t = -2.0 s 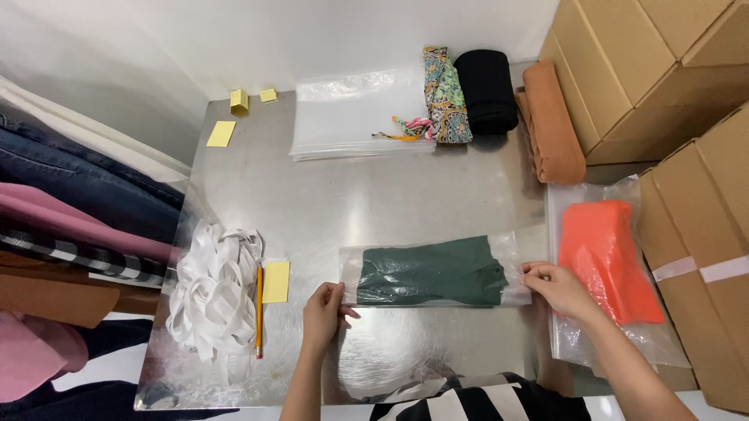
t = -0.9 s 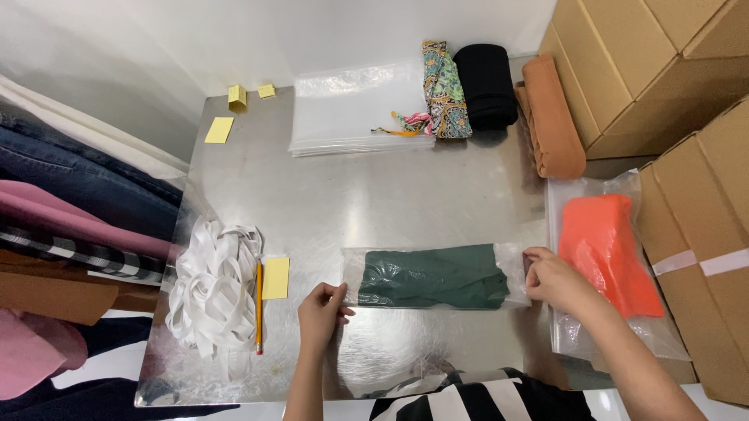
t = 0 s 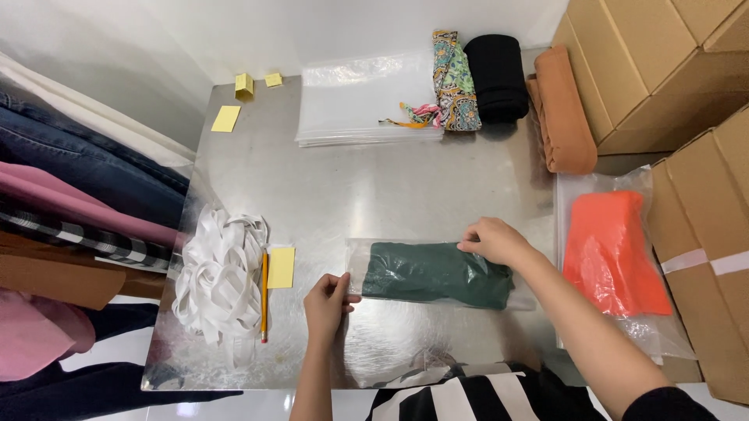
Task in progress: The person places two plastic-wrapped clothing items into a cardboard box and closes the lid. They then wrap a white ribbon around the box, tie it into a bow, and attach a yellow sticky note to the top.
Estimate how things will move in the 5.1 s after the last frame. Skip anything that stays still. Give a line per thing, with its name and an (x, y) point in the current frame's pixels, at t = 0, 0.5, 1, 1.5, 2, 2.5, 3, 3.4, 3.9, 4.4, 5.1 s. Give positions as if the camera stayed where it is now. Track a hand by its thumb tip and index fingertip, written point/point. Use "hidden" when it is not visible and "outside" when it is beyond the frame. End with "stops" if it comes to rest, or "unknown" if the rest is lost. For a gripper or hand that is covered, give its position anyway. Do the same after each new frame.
green garment in plastic bag: (437, 274) (441, 286) (470, 278) (439, 271) (425, 260) (515, 235) (569, 253) (568, 249) (577, 240) stops
cardboard box with hinged lid: (702, 23) (702, 23) (702, 23) (702, 23) (702, 23) (702, 23) (702, 23) (702, 23) (702, 23) outside outside
left hand: (348, 275)/(349, 288) (348, 275)/(350, 283) (402, 262)/(384, 246) (428, 272)/(430, 269) (419, 259)/(425, 257) (500, 213)/(481, 218) (487, 278)/(481, 247) (490, 280)/(483, 247) (495, 212)/(502, 199) (531, 152)/(547, 143) (444, 160)/(430, 135)
right hand: (461, 246)/(469, 251) (466, 268)/(474, 258) (511, 271)/(516, 281) (470, 269)/(462, 270) (451, 263)/(438, 268) (536, 256)/(533, 253) (595, 277)/(611, 237) (554, 274)/(553, 259) (684, 109)/(707, 82) outside (608, 79)/(590, 100)

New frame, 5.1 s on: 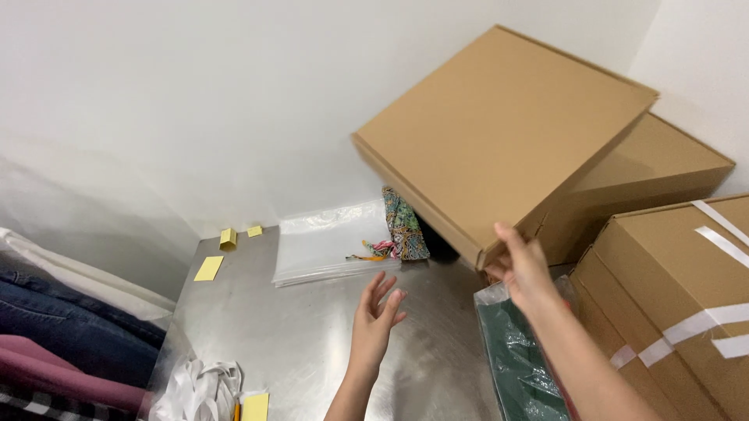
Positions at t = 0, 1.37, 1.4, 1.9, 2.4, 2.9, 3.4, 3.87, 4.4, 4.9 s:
green garment in plastic bag: (521, 357) (521, 357) (521, 357) (521, 357) (521, 357) (528, 371) (511, 374) (518, 292) (346, 330) (345, 339)
cardboard box with hinged lid: (503, 140) (379, 369) (381, 369) (354, 333) (324, 295) (319, 304) stops
left hand: (396, 293)/(385, 272) (257, 405)/(284, 382) (255, 403)/(289, 382) (278, 416)/(259, 382) (278, 417)/(259, 388) (281, 401)/(279, 375) (343, 402)/(328, 380) (289, 391)/(257, 375) (276, 393)/(249, 383) (285, 402)/(280, 388)
right hand: (496, 226)/(493, 238) (462, 386)/(453, 369) (464, 385)/(455, 364) (390, 243)/(385, 236) (339, 274)/(332, 268) (560, 361)/(563, 356) (515, 358)/(532, 351) (529, 298)/(538, 291) (330, 319)/(336, 327) (468, 318)/(461, 297)

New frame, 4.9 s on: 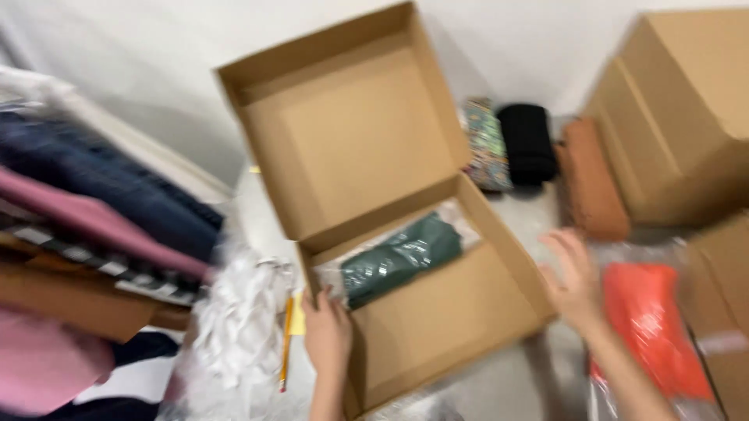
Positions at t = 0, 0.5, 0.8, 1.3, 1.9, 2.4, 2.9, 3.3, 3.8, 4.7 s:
orange garment in plastic bag: (651, 327) (650, 322) (650, 338) (648, 298) (420, 316) (426, 329) (428, 325) (430, 323) (430, 323) hidden
cardboard box with hinged lid: (380, 216) (380, 217) (379, 217) (381, 220) (381, 223) (383, 220) (386, 217) (388, 216) (395, 224) (451, 313)
left hand: (335, 303)/(330, 289) (339, 299)/(335, 289) (339, 299)/(333, 291) (335, 296)/(310, 281) (305, 297)/(311, 285) (313, 301)/(306, 290) (314, 308)/(305, 288) (317, 315)/(303, 288) (313, 300)/(306, 286) (300, 301)/(299, 283)
right hand: (544, 264)/(542, 240) (616, 321)/(672, 330) (606, 331)/(623, 324) (631, 301)/(655, 284) (448, 312)/(415, 285) (427, 340)/(395, 282) (392, 339)/(380, 316) (448, 121)/(443, 106) (479, 164)/(478, 149) (615, 319)/(645, 273)

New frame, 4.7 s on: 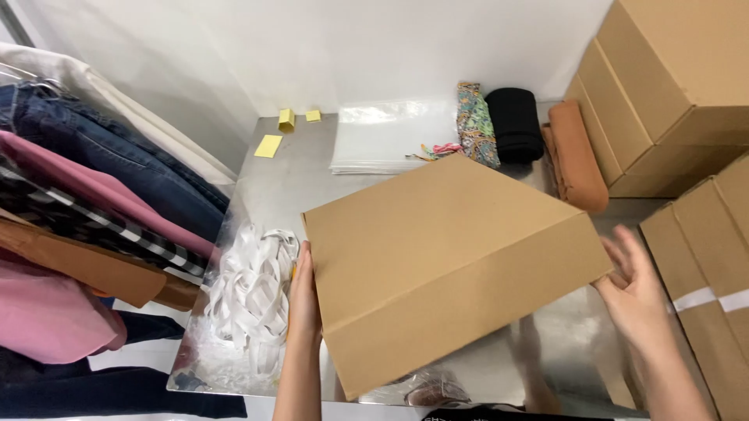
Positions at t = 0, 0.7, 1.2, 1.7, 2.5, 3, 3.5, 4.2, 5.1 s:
cardboard box with hinged lid: (445, 267) (437, 271) (431, 273) (482, 291) (519, 267) (511, 243) (528, 253) (538, 300) (447, 280)
left hand: (307, 255)/(305, 245) (354, 321)/(340, 309) (350, 323)/(347, 333) (398, 361)/(383, 336) (288, 367)/(339, 301) (317, 348)/(338, 293) (318, 316)/(322, 239) (400, 403)/(401, 385) (296, 303)/(289, 304)
right hand: (592, 268)/(618, 228) (574, 333)/(550, 301) (533, 265)/(526, 258) (593, 297)/(587, 290) (731, 220)/(657, 198) (715, 192)/(649, 184) outside/(682, 138) (707, 275)/(707, 239) (453, 338)/(439, 303)

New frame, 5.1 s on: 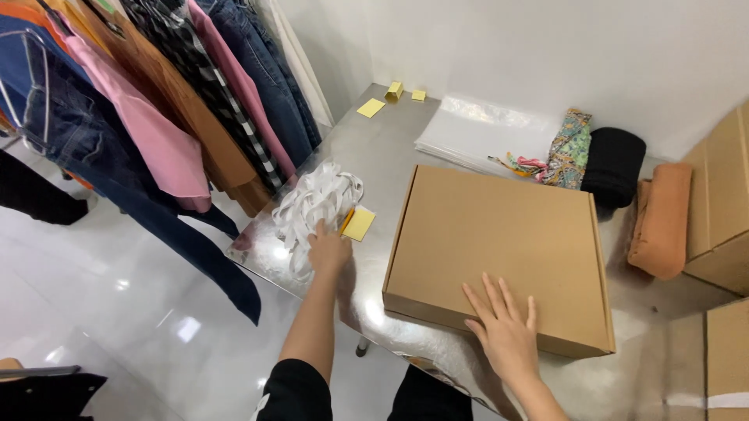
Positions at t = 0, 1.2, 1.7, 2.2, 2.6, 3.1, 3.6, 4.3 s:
white ribbon: (318, 222) (261, 339) outside outside outside outside outside outside
left hand: (343, 237)/(336, 238) (110, 356)/(163, 371) outside outside outside outside outside outside
right hand: (465, 322)/(465, 286) (280, 335)/(285, 333) outside outside outside outside outside outside

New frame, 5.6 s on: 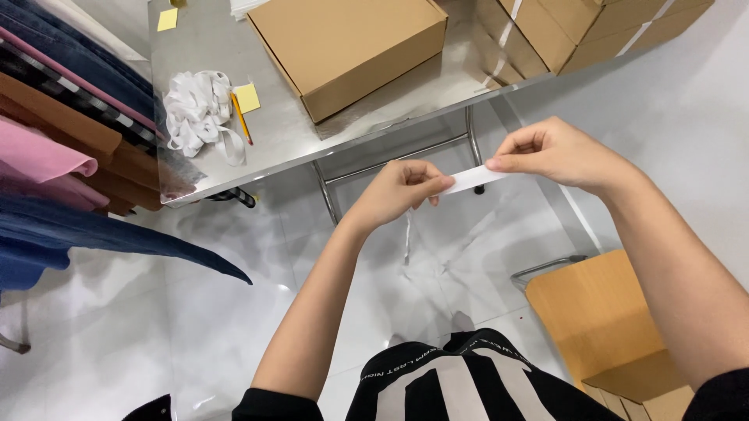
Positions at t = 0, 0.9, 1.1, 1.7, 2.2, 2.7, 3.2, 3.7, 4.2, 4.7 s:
cardboard box with hinged lid: (348, 47) (348, 47) (348, 47) (348, 47) (348, 47) (356, 38) (390, 32) outside outside outside
white ribbon: (470, 178) (390, 129) (387, 95) (363, 28) (357, 43) (356, 46) (368, 17) (473, 1) (440, 22) (376, 38)
left hand: (452, 181)/(444, 196) (291, 153)/(278, 170) (288, 116)/(281, 134) (274, 65)/(276, 74) (272, 83)/(276, 88) (270, 68)/(276, 77) (270, 43)/(279, 57) (275, 31)/(273, 28) (303, 60)/(306, 58) (381, 30)/(379, 40)
right hand: (488, 165)/(497, 177) (486, 101)/(500, 115) (482, 63)/(487, 77) outside (424, 10)/(423, 19) (428, 24)/(428, 31) (487, 1)/(480, 15) outside (443, 23)/(439, 22) (380, 41)/(376, 38)

